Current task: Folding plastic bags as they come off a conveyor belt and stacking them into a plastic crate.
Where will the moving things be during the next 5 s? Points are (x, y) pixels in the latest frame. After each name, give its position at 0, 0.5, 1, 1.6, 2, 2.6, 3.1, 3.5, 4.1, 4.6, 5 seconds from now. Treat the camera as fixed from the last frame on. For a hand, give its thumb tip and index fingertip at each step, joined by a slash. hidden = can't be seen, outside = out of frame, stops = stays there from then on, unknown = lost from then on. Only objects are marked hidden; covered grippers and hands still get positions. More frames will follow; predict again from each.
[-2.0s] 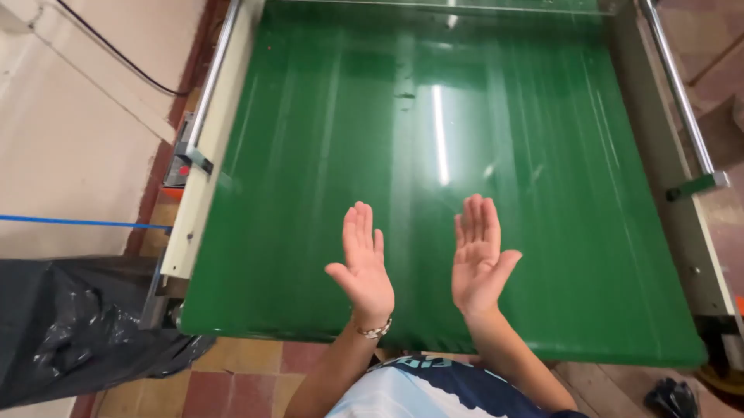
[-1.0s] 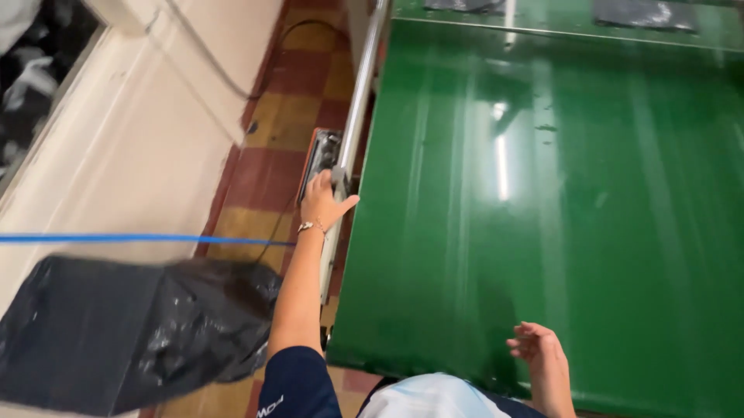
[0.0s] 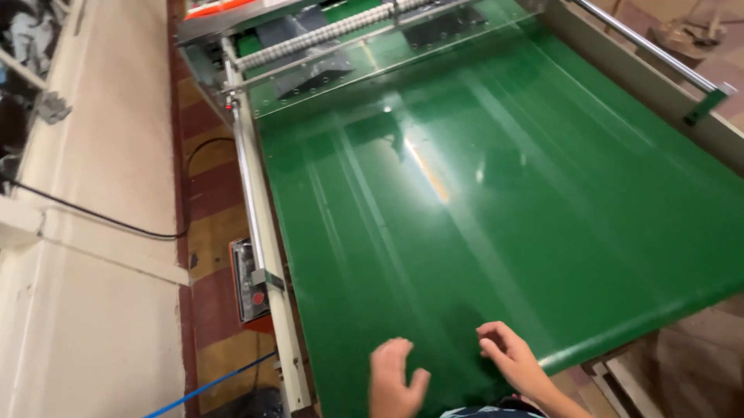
black plastic bag: (442, 23) (442, 23) (442, 23) (442, 23) (442, 23) (442, 23) (442, 23) (442, 23) (646, 210) (674, 205) (590, 192)
left hand: (421, 371)/(409, 343) (489, 378)/(491, 363) (654, 381)/(659, 369) (691, 376)/(694, 360) (722, 378)/(718, 362) (706, 378)/(701, 374) (612, 388)/(607, 381) (616, 383)/(614, 363) (682, 316)/(689, 324) (698, 297)/(691, 293) (526, 169)/(512, 172)
right hand: (483, 340)/(477, 334) (545, 363)/(544, 347) outside outside outside (724, 325)/(729, 300) (656, 258)/(661, 238) (693, 236)/(708, 225) outside outside (613, 119)/(600, 133)

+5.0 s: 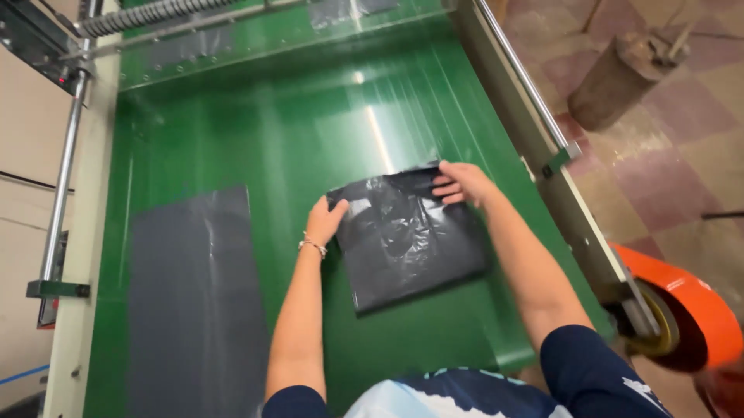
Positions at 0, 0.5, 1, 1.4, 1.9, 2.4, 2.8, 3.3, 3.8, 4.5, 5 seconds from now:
black plastic bag: (407, 236) (407, 237) (403, 252) (413, 262) (414, 262) (429, 268) (439, 265) (424, 272) stops
black plastic bag: (195, 308) (195, 308) (195, 308) (195, 308) (195, 308) (195, 308) (195, 308) (195, 308) (203, 312) (246, 249) (249, 253)
left hand: (346, 201)/(339, 200) (379, 218)/(370, 211) (317, 239)/(352, 235) (352, 270)/(329, 258) (408, 299)/(378, 259) (417, 327)/(407, 330) (410, 259)/(399, 266) (295, 378)/(292, 379) (156, 404)/(155, 401) (146, 278)/(144, 280) (161, 262)/(158, 253)
right hand: (439, 161)/(438, 170) (423, 181)/(436, 161) (463, 232)/(454, 232) (474, 272)/(472, 264) (412, 260)/(419, 224) (415, 334)/(410, 326) (463, 278)/(461, 279) (369, 386)/(360, 374) outside (223, 197)/(230, 191) (221, 206)/(228, 196)

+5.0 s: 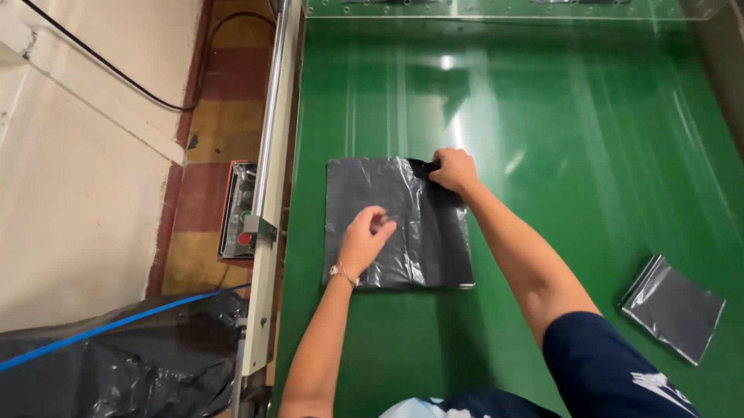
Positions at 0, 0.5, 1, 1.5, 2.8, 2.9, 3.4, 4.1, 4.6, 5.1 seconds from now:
black plastic bag: (673, 309) (673, 309) (673, 309) (673, 309) (671, 303) (670, 303) outside outside outside hidden
black plastic bag: (398, 223) (388, 252) (397, 271) (413, 277) (606, 275) (605, 274) (662, 347) outside outside hidden
left hand: (385, 223)/(378, 212) (321, 240)/(309, 228) (384, 353)/(374, 348) (409, 283)/(384, 286) (657, 286)/(649, 263) (653, 284)/(644, 263) outside outside outside outside
right hand: (429, 175)/(435, 165) (443, 281)/(434, 280) (395, 337)/(378, 318) (442, 298)/(436, 300) (700, 302)/(732, 297) (699, 302)/(733, 297) outside outside outside outside

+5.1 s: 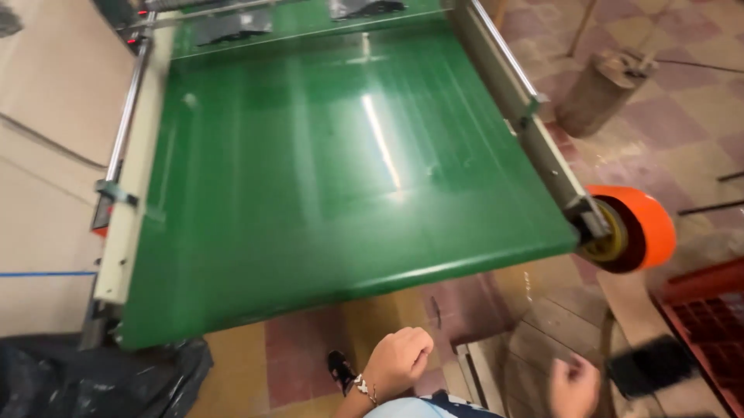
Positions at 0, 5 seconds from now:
left hand: (420, 353)/(421, 356) (340, 289)/(344, 290)
right hand: (560, 364)/(572, 357) (445, 283)/(441, 287)

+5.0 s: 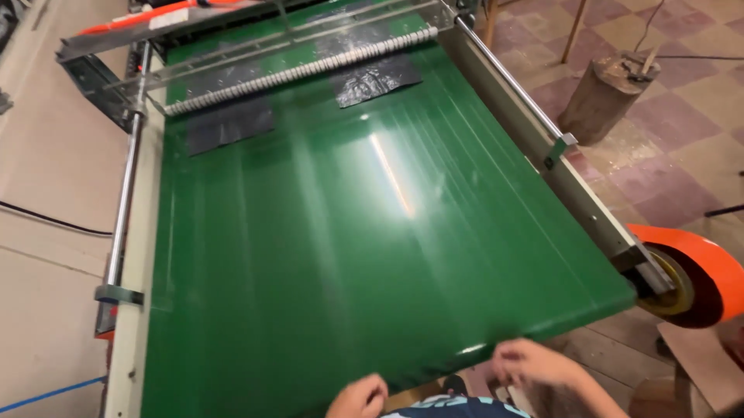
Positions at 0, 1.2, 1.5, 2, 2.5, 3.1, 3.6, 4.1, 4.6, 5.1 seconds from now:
black plastic bag: (372, 72) (446, 222) (444, 222) (441, 218) (459, 233) (437, 222) (438, 224) (435, 234) (443, 238) (443, 232)
left hand: (386, 389)/(390, 389) (456, 369)/(447, 340) (456, 357)/(445, 332) (474, 352)/(442, 325) (433, 340)/(428, 337) (378, 192)/(366, 191) (375, 192)/(364, 189) (351, 242)/(377, 240) (441, 248)/(427, 225) (415, 282)/(412, 285)
right hand: (503, 366)/(500, 373) (541, 301)/(567, 286) (524, 294)/(561, 278) (519, 272)/(532, 260) (550, 283)/(537, 268) (462, 179)/(469, 179) (444, 183)/(451, 171) (491, 235)/(483, 232) (420, 251)/(419, 219) (433, 287)/(423, 256)

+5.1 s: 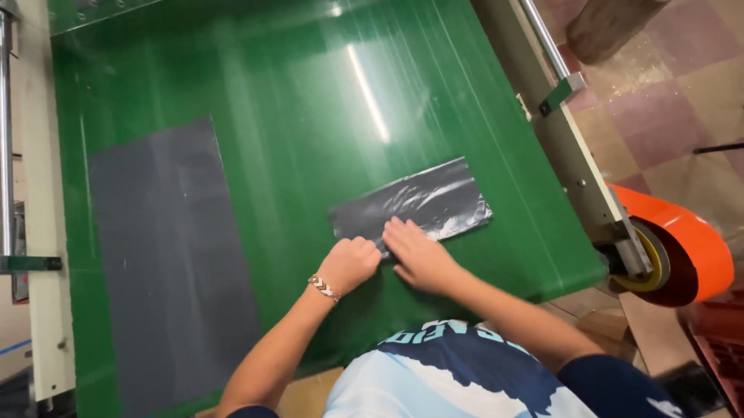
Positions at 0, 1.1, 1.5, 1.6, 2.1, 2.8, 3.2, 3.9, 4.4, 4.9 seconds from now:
black plastic bag: (410, 209) (421, 222) stops
black plastic bag: (174, 273) (174, 273) (181, 263) (179, 257) (182, 251) (230, 249) (243, 241) (235, 262) stops
left hand: (376, 261)/(372, 265) (324, 317)/(300, 294) (245, 378)/(219, 356) (228, 364)/(216, 354) (152, 395)/(145, 380) (96, 248)/(95, 242) (119, 219)/(119, 219) (114, 279)/(153, 267) (194, 289)/(171, 264) (159, 343)/(150, 350)
right hand: (395, 267)/(386, 234) (360, 315)/(351, 294) (233, 346)/(223, 322) (234, 348)/(217, 322) (192, 352)/(187, 358) (216, 215)/(223, 209) (210, 187)/(221, 162) (232, 269)/(219, 271) (157, 305)/(151, 269) (201, 336)/(169, 309)

